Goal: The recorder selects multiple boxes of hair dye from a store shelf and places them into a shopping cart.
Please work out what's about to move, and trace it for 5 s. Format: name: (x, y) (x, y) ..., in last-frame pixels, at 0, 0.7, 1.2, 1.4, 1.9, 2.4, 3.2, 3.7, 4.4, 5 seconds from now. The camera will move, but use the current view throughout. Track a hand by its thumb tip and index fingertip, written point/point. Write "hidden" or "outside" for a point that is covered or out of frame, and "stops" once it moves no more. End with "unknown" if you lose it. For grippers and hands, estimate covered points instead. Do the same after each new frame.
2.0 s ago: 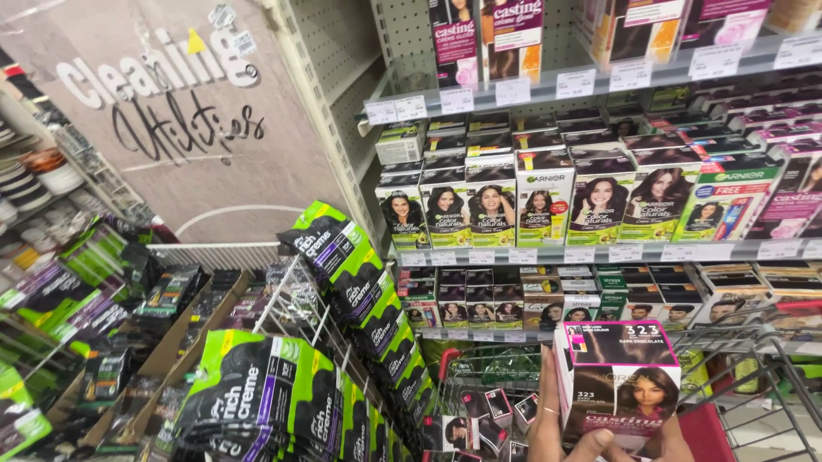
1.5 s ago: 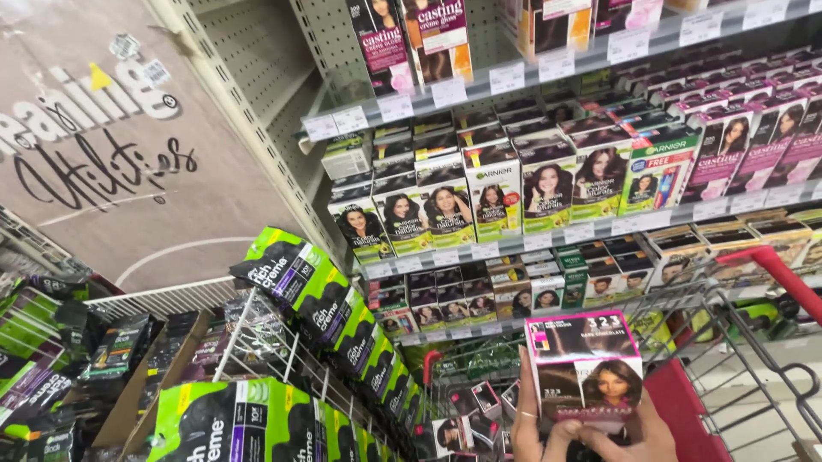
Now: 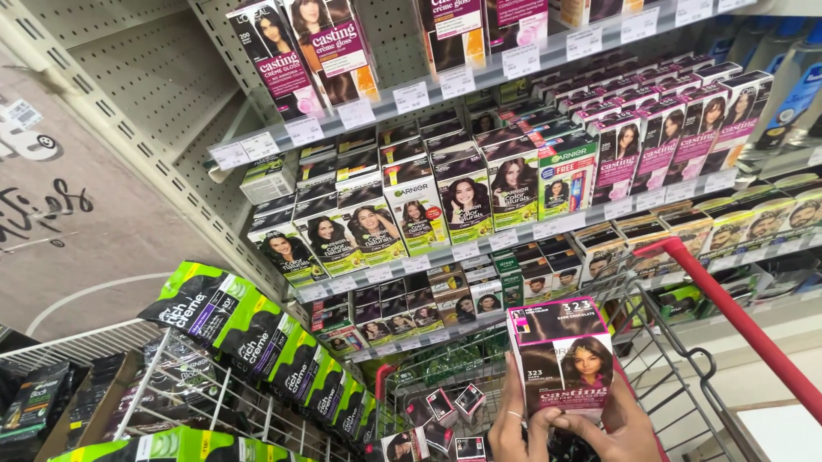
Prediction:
Casting 323 dark chocolate hair dye box: (561, 359) (576, 355) (559, 365) (558, 362) (564, 355) (560, 363) (591, 335) (582, 333) (595, 322) (634, 307)
left hand: (550, 404)/(508, 356) (566, 401)/(527, 356) (555, 410)/(519, 368) (554, 403)/(516, 362) (564, 394)/(526, 345) (516, 354)/(547, 357) (579, 378)/(536, 333) (562, 376)/(522, 328) (587, 362)/(539, 319) (633, 344)/(581, 307)
right hand: (561, 416)/(580, 357) (584, 416)/(595, 361) (573, 422)/(587, 361) (568, 417)/(586, 357) (574, 401)/(585, 349) (592, 360)/(578, 355) (599, 391)/(606, 347) (582, 388)/(596, 353) (593, 379)/(615, 327) (634, 365)/(647, 315)

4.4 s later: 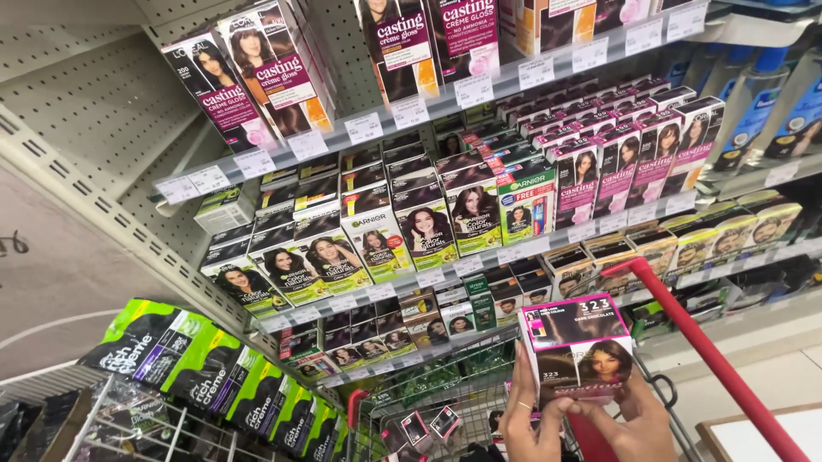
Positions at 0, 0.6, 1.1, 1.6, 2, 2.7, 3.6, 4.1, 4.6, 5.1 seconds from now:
Casting 323 dark chocolate hair dye box: (577, 349) (616, 332) (597, 317) (583, 272) (616, 203) (680, 5) outside outside outside outside
left hand: (568, 394)/(520, 349) (615, 374)/(562, 334) (590, 360)/(538, 318) (569, 329)/(531, 285) (608, 283)/(548, 217) outside (514, 3)/outside (527, 23)/(513, 17) outside (502, 40)/(492, 13)
right hand: (576, 407)/(597, 352) (617, 391)/(630, 338) (596, 373)/(608, 331) (585, 331)/(617, 276) (573, 287)/(634, 216) (600, 88)/(707, 27) (544, 81)/(634, 2) (548, 72)/(669, 6) (550, 79)/(661, 11) (539, 85)/(637, 11)

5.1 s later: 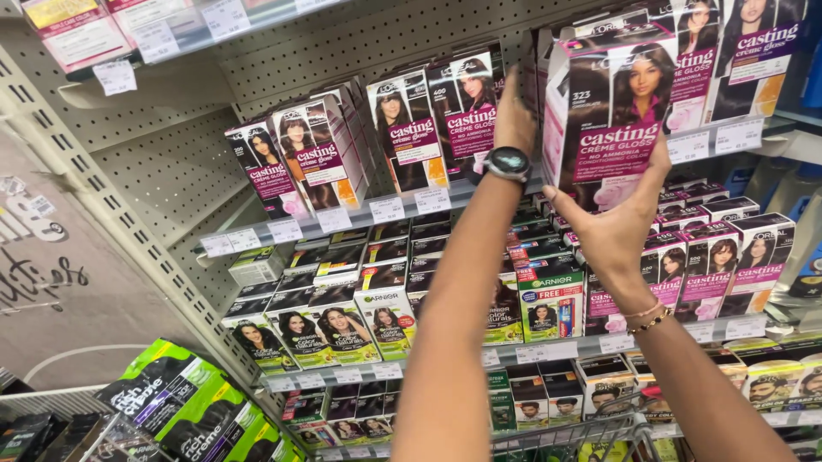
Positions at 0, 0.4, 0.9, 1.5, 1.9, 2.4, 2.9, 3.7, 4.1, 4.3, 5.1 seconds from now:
Casting 323 dark chocolate hair dye box: (609, 115) (550, 103) (509, 90) (502, 91) (499, 91) hidden hidden hidden hidden hidden hidden
left hand: (529, 133)/(521, 108) (510, 144)/(503, 115) (520, 130)/(495, 107) (522, 148)/(520, 139) (526, 146)/(524, 137) (514, 419)/(510, 374) outside outside outside outside outside
right hand: (546, 191)/(651, 130) (517, 166)/(605, 104) (515, 136)/(579, 86) (521, 162)/(520, 133) (521, 169)/(517, 131) (523, 409)/(516, 376) outside outside outside outside outside

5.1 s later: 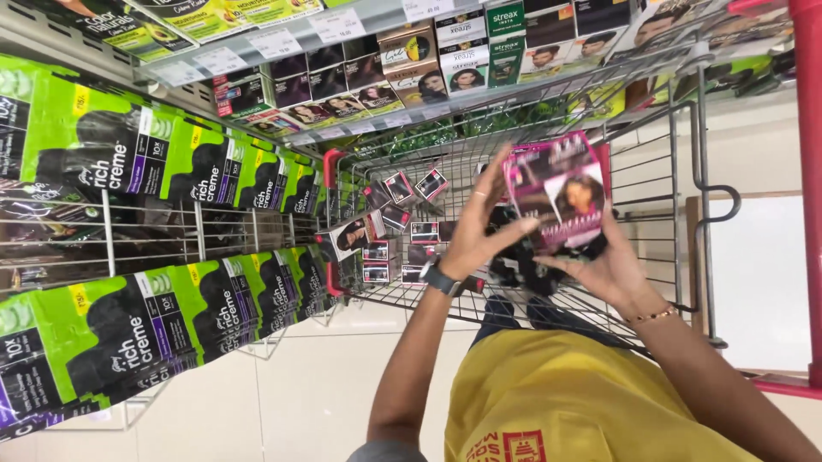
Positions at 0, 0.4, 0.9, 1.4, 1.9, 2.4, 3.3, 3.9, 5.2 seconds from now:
Casting 323 dark chocolate hair dye box: (556, 195) (541, 190) (556, 156) outside outside hidden hidden hidden hidden
left hand: (536, 232)/(506, 156) (553, 242)/(488, 162) (566, 223)/(491, 120) (710, 154)/outside (721, 61)/outside unknown
right hand: (607, 206)/(567, 202) (584, 218)/(582, 209) (540, 246)/(599, 157) (662, 129)/outside (685, 78)/outside unknown

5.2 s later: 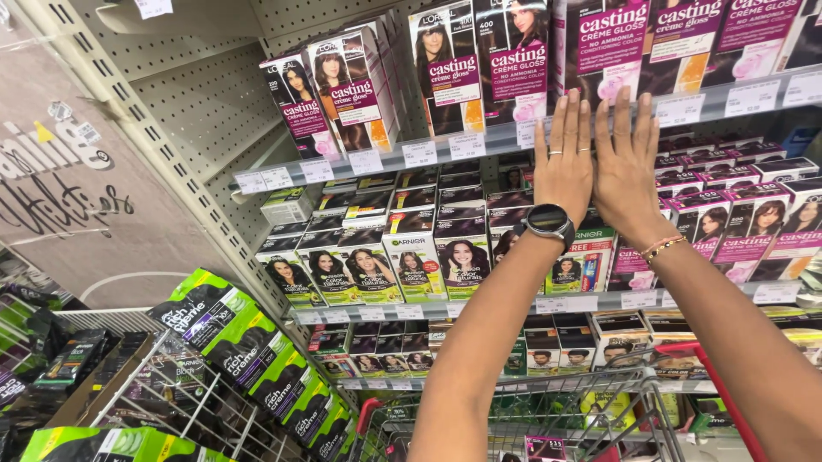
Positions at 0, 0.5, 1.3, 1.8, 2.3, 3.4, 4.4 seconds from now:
Casting 323 dark chocolate hair dye box: (606, 41) (602, 46) hidden hidden hidden hidden (604, 57)
Casting 535 hair dye box: hidden hidden hidden outside outside outside (564, 388)
left hand: (584, 149)/(584, 100) (585, 149)/(583, 101) outside/(509, 439) outside outside outside/(513, 457) (542, 456)/(486, 382)
right hand: (594, 155)/(603, 98) (594, 155)/(602, 101) outside/(519, 448) outside outside outside/(516, 444) (580, 435)/(573, 405)

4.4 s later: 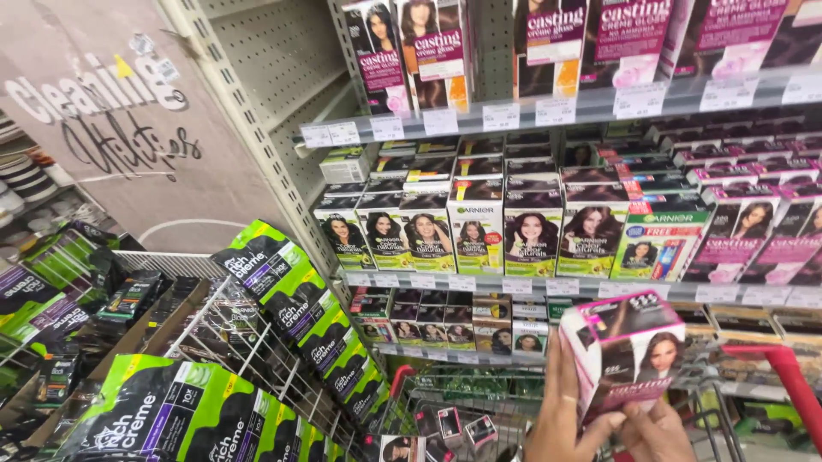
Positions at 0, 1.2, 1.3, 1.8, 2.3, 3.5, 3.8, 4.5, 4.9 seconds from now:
Casting 535 hair dye box: (623, 355) (512, 20) (508, 19) (518, 16) (513, 15) (495, 24) (492, 18) (496, 25) (490, 26)
left hand: (613, 411)/(557, 336) (487, 124)/(466, 62) (484, 121)/(461, 60) (488, 116)/(458, 57) (484, 118)/(454, 57) (470, 96)/(454, 63) (467, 91)/(466, 78) (481, 87)/(481, 81) (481, 87)/(462, 66)
right hand: (631, 404)/(622, 376) (498, 63)/(543, 30) (489, 61)/(537, 29) (466, 65)/(537, 37) (456, 64)/(533, 35) (470, 75)/(508, 44) (477, 86)/(479, 75) (492, 95)/(489, 82) (491, 85)/(509, 55)

